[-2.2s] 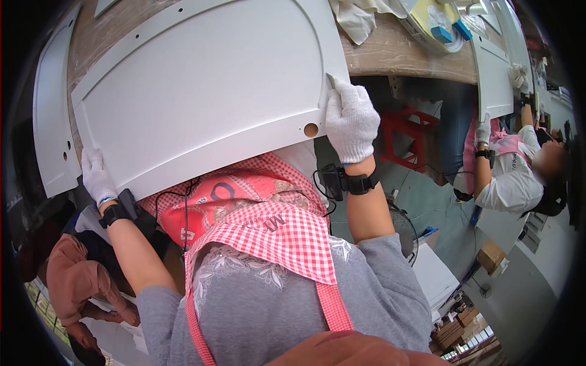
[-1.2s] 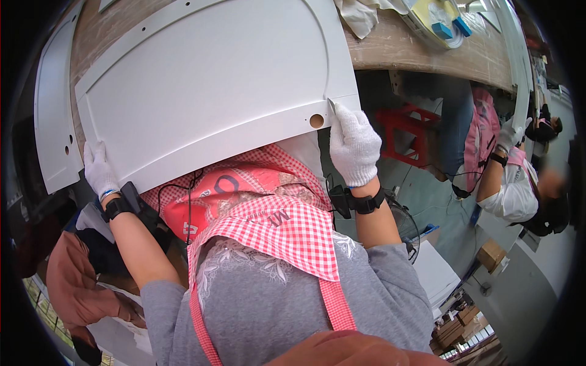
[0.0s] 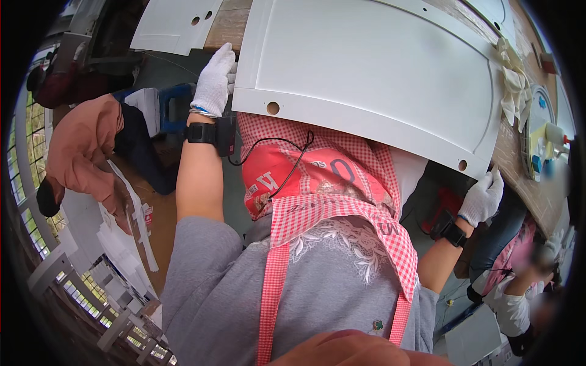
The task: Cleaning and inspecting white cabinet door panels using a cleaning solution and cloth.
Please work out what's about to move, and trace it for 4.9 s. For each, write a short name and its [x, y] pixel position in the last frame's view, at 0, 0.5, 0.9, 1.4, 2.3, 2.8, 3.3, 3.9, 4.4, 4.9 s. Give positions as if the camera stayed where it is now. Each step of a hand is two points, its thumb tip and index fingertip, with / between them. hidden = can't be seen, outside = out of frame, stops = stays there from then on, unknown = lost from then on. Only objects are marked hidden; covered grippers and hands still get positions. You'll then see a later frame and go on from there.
white cabinet door panel: [375, 73] [376, 66] [411, 74] [413, 84] [397, 84] [420, 84] [421, 91] [401, 64] [397, 62] [468, 102]
thin metal scraper blade: [495, 167] [385, 108] [376, 119] [363, 133] outside stops
cream cleaning cloth: [514, 84] [514, 84] [514, 84] [514, 84] [514, 84] [530, 136] [536, 194] [518, 141] [477, 156] [518, 156]
left hand: [232, 55]/[232, 48] [246, 80]/[272, 76] [263, 83]/[305, 77] [269, 82]/[310, 80] [285, 92]/[300, 84] [276, 74]/[283, 68] [278, 56]/[265, 57] [245, 42]/[224, 49] [241, 36]/[222, 29] outside
right hand: [486, 171]/[491, 166] [398, 125]/[395, 109] [328, 140]/[317, 126] [376, 150]/[373, 138] outside [532, 97]/[539, 94] [540, 219]/[550, 208] [497, 105]/[505, 102] [466, 147]/[469, 139] [502, 147]/[514, 144]

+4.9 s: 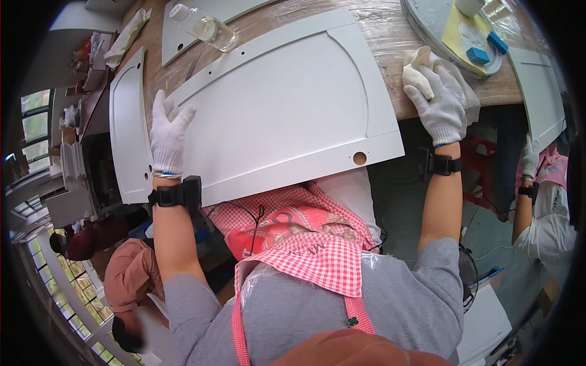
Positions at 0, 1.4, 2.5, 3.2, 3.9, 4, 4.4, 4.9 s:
white cabinet door panel: [275, 114] [275, 114] [271, 115] [269, 113] [276, 117] [279, 115] [288, 120] [285, 119]
cream cleaning cloth: [430, 75] [425, 68] [387, 49] [348, 5] [361, 43] [379, 74] [378, 65] [385, 106]
clear bottle of cleaning solution: [207, 28] [323, 99] [199, 31] stops
left hand: [191, 109]/[161, 95] [303, 91]/[329, 73] [227, 65]/[208, 56] [238, 73]/[221, 58] [226, 76]/[213, 62] [227, 73]/[214, 60] [231, 67]/[216, 54] [230, 66]/[215, 53]
right hand: [408, 85]/[421, 66] [406, 73]/[417, 57] [388, 63]/[387, 43] [343, 19]/[353, 15] [347, 55]/[354, 52] [359, 73]/[367, 73] [367, 81]/[374, 74] [376, 128]/[383, 117]

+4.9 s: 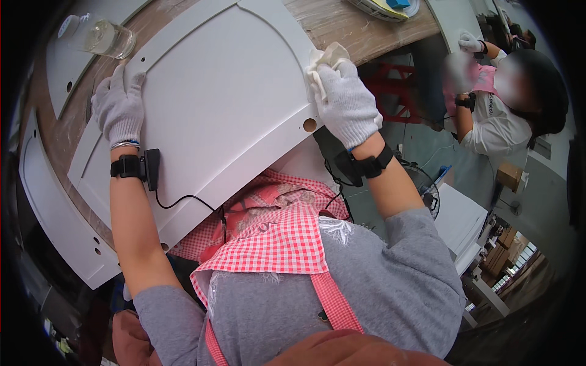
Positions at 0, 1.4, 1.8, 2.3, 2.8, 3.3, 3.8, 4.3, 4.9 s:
white cabinet door panel: [215, 110] [204, 111] [185, 108] [181, 111] [200, 108] [169, 143] [165, 149] [189, 111] [192, 108]
cream cleaning cloth: [327, 66] [300, 27] [303, 70] [299, 104] [291, 115] [219, 35] [245, 99] [196, 181] [244, 114]
left hand: [139, 73]/[118, 65] [146, 67]/[126, 59] [131, 73]/[110, 66] [127, 78]/[108, 73] [145, 67]/[122, 60] [122, 234]/[115, 228] [144, 233]/[146, 222] [142, 223]/[147, 209] [145, 216]/[144, 209]
right hand: [323, 89]/[328, 77] [253, 23]/[254, 19] [260, 67]/[260, 60] [271, 113]/[272, 103] [283, 135]/[278, 116] [198, 66]/[204, 51] [231, 133]/[230, 117] [167, 233]/[163, 225] [246, 145]/[242, 131]

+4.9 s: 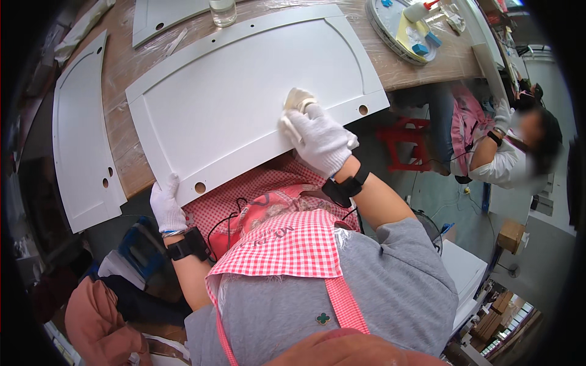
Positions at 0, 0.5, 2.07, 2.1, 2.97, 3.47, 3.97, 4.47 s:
white cabinet door panel: [252, 96] [249, 98] [233, 111] [233, 112] [246, 115] [253, 119] stops
cream cleaning cloth: [299, 108] [406, 91] [368, 36] stops
blue sponge block: [419, 49] [419, 49] [429, 42] [429, 41] [373, 23] [332, 17] [328, 19] [328, 24]
left hand: [172, 173]/[171, 170] [159, 177]/[160, 187] [143, 187]/[147, 195] [143, 187]/[148, 194] [144, 190]/[151, 202] [148, 191]/[156, 204] stops
right hand: [298, 128]/[299, 115] [397, 94]/[398, 89] [426, 43]/[433, 39] [426, 43]/[433, 38] [382, 22]/[375, 13] [334, 27]/[333, 10] [333, 28]/[327, 11] [335, 33]/[327, 17]

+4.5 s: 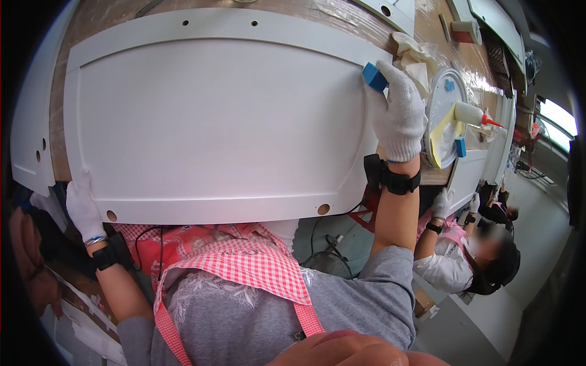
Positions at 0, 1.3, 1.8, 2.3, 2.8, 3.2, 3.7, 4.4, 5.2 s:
cream cleaning cloth: [414, 62] [414, 62] [414, 62] [414, 62] [414, 62] [414, 62] [414, 62] [414, 62] [409, 177]
blue sponge block: [375, 77] [367, 161] [356, 187] [351, 209] [346, 198] [347, 205] [366, 205] [446, 153] hidden
left hand: [83, 170]/[88, 180] [83, 164]/[89, 176] [83, 163]/[89, 171] [83, 162]/[88, 170] [82, 161]/[88, 170] [83, 161]/[89, 170] [81, 162]/[86, 169] [80, 164]/[86, 170] [82, 154]/[65, 162]
right hand: [373, 89]/[381, 66] [367, 166]/[376, 147] [354, 188]/[366, 173] [347, 209]/[358, 193] [342, 202]/[356, 185] [343, 206]/[357, 191] [359, 203]/[377, 192] [436, 144]/[449, 141] [405, 172]/[416, 155]

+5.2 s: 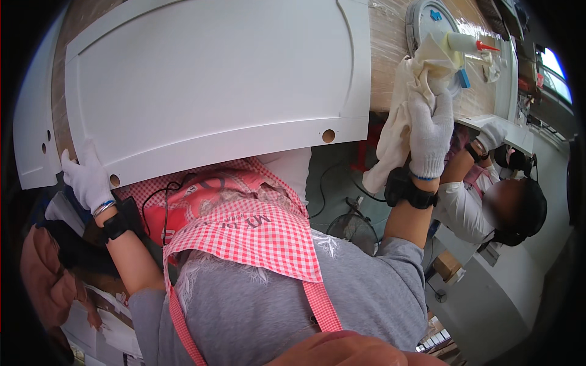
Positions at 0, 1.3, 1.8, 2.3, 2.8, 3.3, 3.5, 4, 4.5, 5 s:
white cabinet door panel: [220, 78] [210, 75] [209, 76] [209, 77] [207, 76] [214, 75] [222, 66] [202, 62] [190, 70] [184, 87]
cream cleaning cloth: [414, 96] [354, 99] [353, 58] [361, 47] [359, 59] [358, 74] [307, 107] [358, 88] [123, 158] [185, 76]
left hand: [87, 140]/[71, 154] [244, 132]/[261, 107] [254, 139]/[269, 115] [256, 148]/[273, 123] [252, 147]/[270, 123] [244, 140]/[270, 114] [244, 131]/[265, 110] [101, 137]/[82, 131] [94, 160]/[111, 141] [102, 144]/[120, 132]
right hand: [409, 92]/[416, 76] [342, 109]/[362, 89] [361, 43]/[375, 32] [359, 26]/[372, 16] [358, 40]/[368, 31] [353, 65]/[365, 52] [296, 125]/[308, 104] [358, 85]/[369, 70] [116, 153]/[112, 133] [173, 47]/[187, 27]

